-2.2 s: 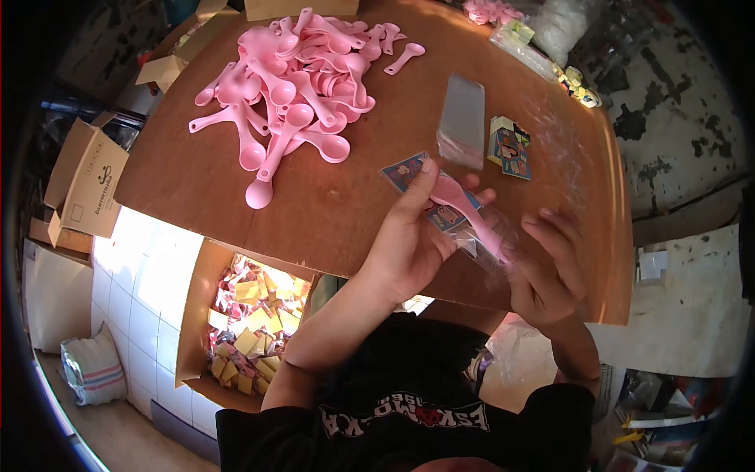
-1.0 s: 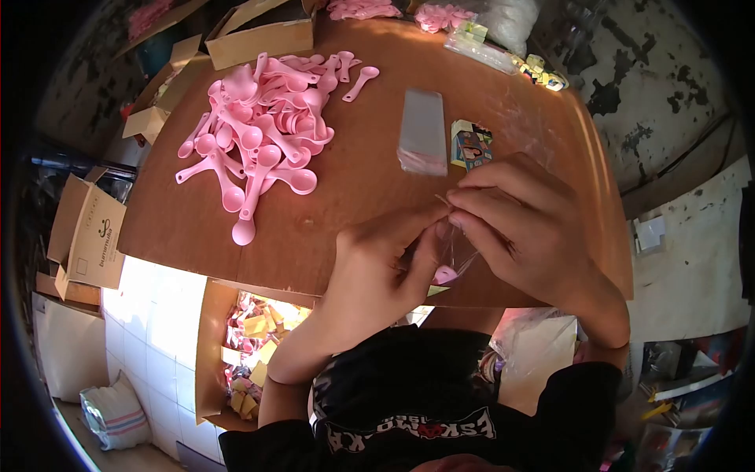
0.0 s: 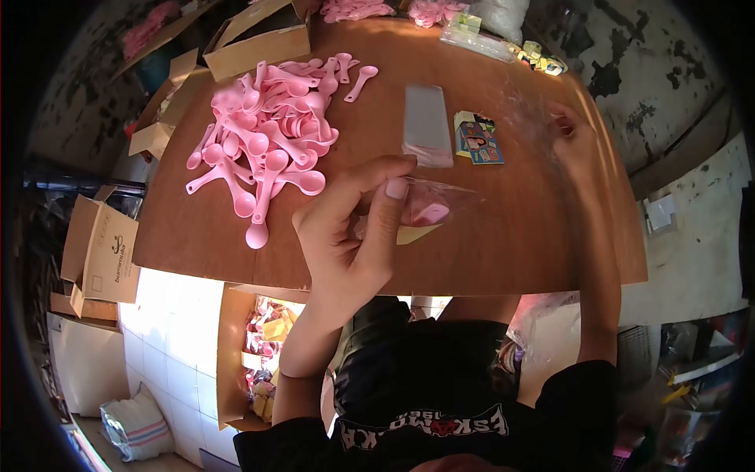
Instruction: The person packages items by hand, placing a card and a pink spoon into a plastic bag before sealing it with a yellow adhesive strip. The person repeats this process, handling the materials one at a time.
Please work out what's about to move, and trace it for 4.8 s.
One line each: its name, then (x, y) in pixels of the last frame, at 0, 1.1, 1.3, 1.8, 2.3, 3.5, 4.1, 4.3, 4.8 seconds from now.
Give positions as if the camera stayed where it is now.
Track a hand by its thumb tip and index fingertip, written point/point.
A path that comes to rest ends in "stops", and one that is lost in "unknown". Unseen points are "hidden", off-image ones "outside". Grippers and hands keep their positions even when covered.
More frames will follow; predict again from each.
clear bag with card and pink spoon: (419, 212) (424, 228) (423, 233) (419, 239) (407, 238) hidden hidden hidden hidden
clear plastic bag: (427, 123) (427, 123) (427, 123) (427, 123) (427, 123) (424, 122) (412, 213) (419, 231) (380, 206)
left hand: (396, 184)/(404, 165) (407, 206)/(407, 191) (399, 207)/(402, 197) (383, 218)/(398, 211) (391, 223)/(391, 201) (363, 356)/(371, 335) (427, 236)/(437, 210) (415, 227)/(421, 200) (392, 209)/(393, 180)
right hand: (542, 123)/(544, 113) (452, 199)/(440, 193) (452, 201)/(441, 191) (456, 209)/(443, 204) (437, 234)/(433, 205) (440, 125)/(436, 125) (458, 262)/(453, 254) (472, 235)/(463, 223) (487, 154)/(483, 142)

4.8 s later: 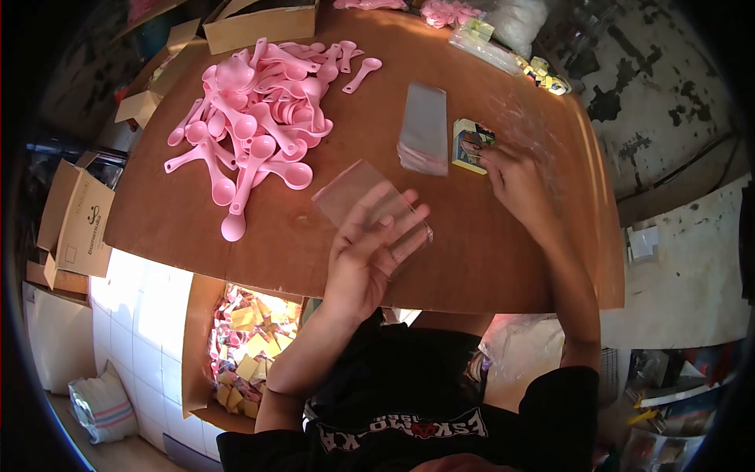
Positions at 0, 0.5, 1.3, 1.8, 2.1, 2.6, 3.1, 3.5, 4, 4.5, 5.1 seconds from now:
clear plastic bag: (372, 212) (357, 209) (373, 200) (413, 217) (415, 222) (422, 221) (423, 226) (425, 237) (387, 246) (269, 245) (257, 245)
blue picture card with yellow back: (475, 146) (487, 201) (451, 244) (431, 245) (428, 236) (417, 219) (433, 241) (421, 242) (392, 241) (276, 231) (253, 227)
left hand: (386, 218)/(389, 185) (370, 208)/(383, 179) (383, 200)/(390, 173) (418, 215)/(427, 188) (422, 218)/(432, 194) (444, 241)/(452, 213) (432, 250)/(443, 219) (424, 244)/(443, 217) (407, 244)/(426, 216) (286, 229)/(302, 195) (261, 221)/(273, 192)
right hand: (487, 168)/(484, 155) (515, 217)/(514, 207) (465, 285)/(470, 269) (448, 288)/(453, 273) (462, 272)/(476, 245) (451, 265)/(457, 253) (452, 272)/(460, 252) (445, 274)/(447, 259) (433, 278)/(458, 255) (390, 144)/(382, 127) (363, 115)/(361, 93)

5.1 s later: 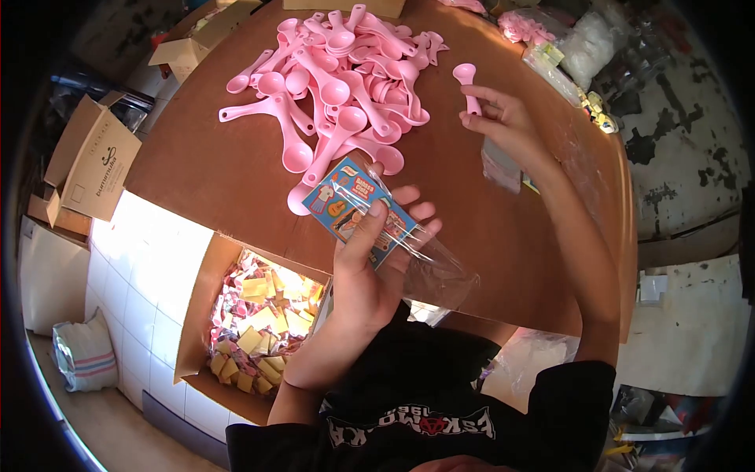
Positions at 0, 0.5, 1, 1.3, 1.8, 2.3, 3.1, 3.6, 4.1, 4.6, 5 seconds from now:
clear plastic bag: (395, 238) (410, 227) (468, 252) (482, 255) (579, 240) (560, 274) (553, 293) (552, 280) (548, 258) (535, 274) (518, 253)
blue picture card with yellow back: (360, 210) (366, 198) (438, 215) (459, 221) (561, 251) (539, 307) (536, 318) (533, 325) (532, 289) (523, 290) (508, 277)
pink plastic spoon: (468, 90) (499, 288) (498, 285) (506, 279) (567, 235) (555, 273) (548, 291) (543, 305) (544, 262) (550, 255) (530, 241)
left hand: (376, 206)/(381, 174) (371, 182)/(385, 151) (455, 209)/(452, 170) (485, 221)/(479, 186) (473, 233)/(449, 192) (557, 257)/(556, 236) (534, 291)/(559, 261) (538, 281)/(539, 229) (549, 250)/(548, 238) (547, 256)/(549, 238) (514, 229)/(515, 213)
right hand: (465, 117)/(463, 93) (531, 335)/(522, 308) (532, 331)/(525, 284) (540, 321)/(537, 266) (627, 226)/(630, 215) (618, 232)/(611, 232) (590, 264)/(597, 259) (705, 243)/(701, 239) (599, 228)/(596, 202) (580, 251)/(570, 232) (551, 239)/(540, 222)

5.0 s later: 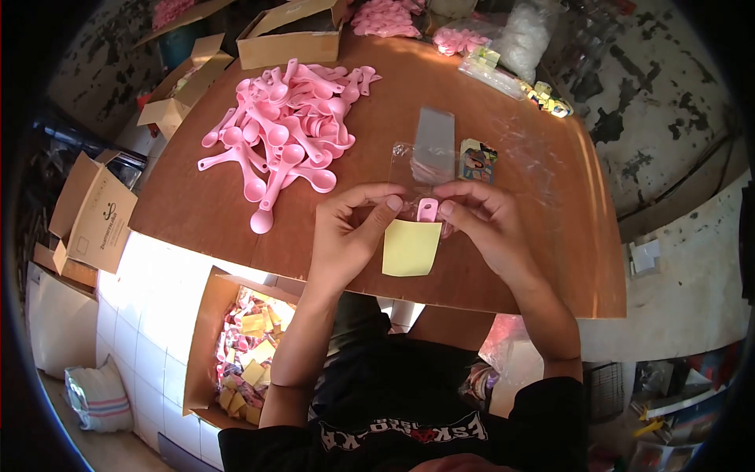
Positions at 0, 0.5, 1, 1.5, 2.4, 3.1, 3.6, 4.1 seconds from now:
clear plastic bag: (415, 224) (403, 244) (402, 244) (392, 238) hidden hidden hidden hidden
blue picture card with yellow back: (410, 247) (400, 255) (397, 253) (389, 246) hidden hidden hidden hidden
pink plastic spoon: (427, 212) (416, 216) (413, 217) (407, 212) hidden hidden hidden hidden
clear plastic bag: hidden hidden hidden hidden (438, 137) (438, 141) (439, 142) (416, 195)
left hand: (400, 203)/(403, 191) (383, 208)/(392, 198) (373, 214)/(390, 209) (380, 209)/(385, 200) (253, 346)/(244, 325) (386, 347)/(402, 331) (414, 206)/(414, 183) (417, 219)/(431, 217)
right hand: (445, 206)/(436, 196) (435, 214)/(429, 205) (439, 219)/(428, 214) (423, 236)/(420, 213) (449, 193)/(447, 185) (448, 151)/(451, 153) (454, 146)/(455, 148) (448, 241)/(453, 236)

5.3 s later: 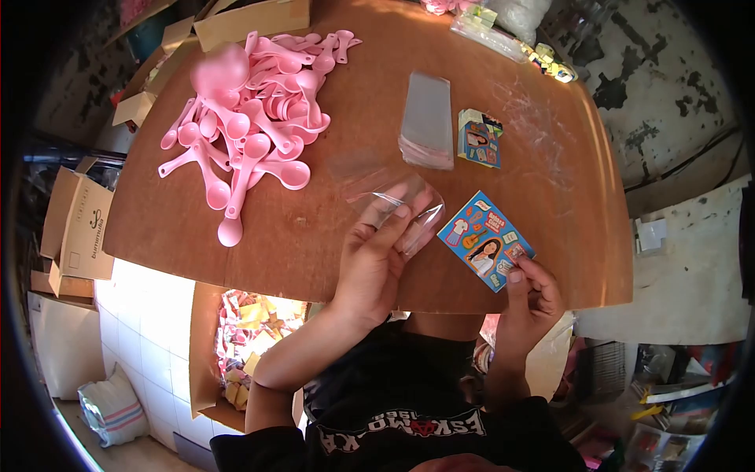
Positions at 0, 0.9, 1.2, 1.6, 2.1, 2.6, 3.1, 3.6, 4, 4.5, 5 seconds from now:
clear plastic bag: (392, 206) (441, 219) (446, 220) (447, 221) (438, 241) (437, 245) (435, 268) (340, 264) (316, 246) (304, 244) (311, 250)
blue picture card with yellow back: (485, 241) (440, 223) (440, 217) (441, 218) (432, 240) (433, 245) (425, 253) (330, 230) (318, 221) (319, 221) (313, 224)
pink plastic spoon: hidden hidden hidden hidden hidden hidden hidden (327, 42) (327, 42) (332, 46) (371, 66)
left hand: (404, 211)/(410, 187) (448, 232)/(462, 223) (459, 253)/(468, 231) (468, 276)/(473, 248) (429, 228)/(425, 184) (432, 236)/(447, 203) (436, 262)/(462, 236) (331, 232)/(362, 209) (315, 223)/(345, 205) (317, 223)/(349, 205) (312, 224)/(339, 204)
right hand: (515, 274)/(521, 260) (481, 267)/(497, 240) (473, 264)/(494, 239) (479, 262)/(501, 229) (474, 275)/(478, 240) (456, 275)/(452, 262) (442, 279)/(442, 264) (459, 323)/(456, 320) (377, 88)/(371, 75) (345, 63)/(342, 57) (391, 83)/(393, 77)

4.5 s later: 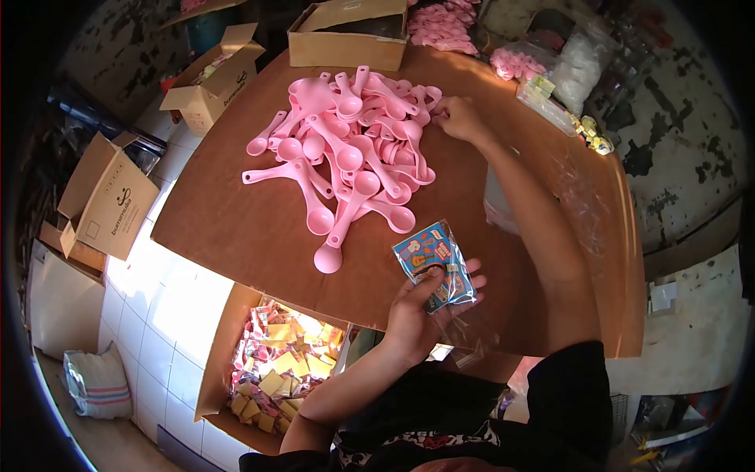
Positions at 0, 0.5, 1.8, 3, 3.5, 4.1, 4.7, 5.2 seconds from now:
clear plastic bag: (445, 287) (444, 288) (497, 263) (493, 273) (616, 228) (566, 265) (558, 294) (553, 296)
blue picture card with yellow back: (434, 267) (430, 269) (473, 244) (470, 251) (590, 208) hidden hidden (543, 337)
pink plastic spoon: (433, 101) (479, 136) (540, 299) (536, 297) (636, 240) (587, 288) (579, 304) (572, 317)
pink plastic spoon: hidden (445, 115) (467, 122) stops
left hand: (437, 269)/(458, 257) (435, 269)/(453, 255) (496, 250)/(486, 222) (498, 259)/(486, 229) (515, 269)/(501, 232) (574, 285)/(576, 243) (546, 296)/(560, 276) (548, 291)/(549, 264)
right hand: (438, 119)/(435, 112) (487, 152)/(486, 145) (547, 316)/(537, 274) (547, 307)/(537, 266) (650, 232)/(645, 219) (589, 251)/(581, 243) (585, 278)/(589, 278) (642, 215)/(637, 211)

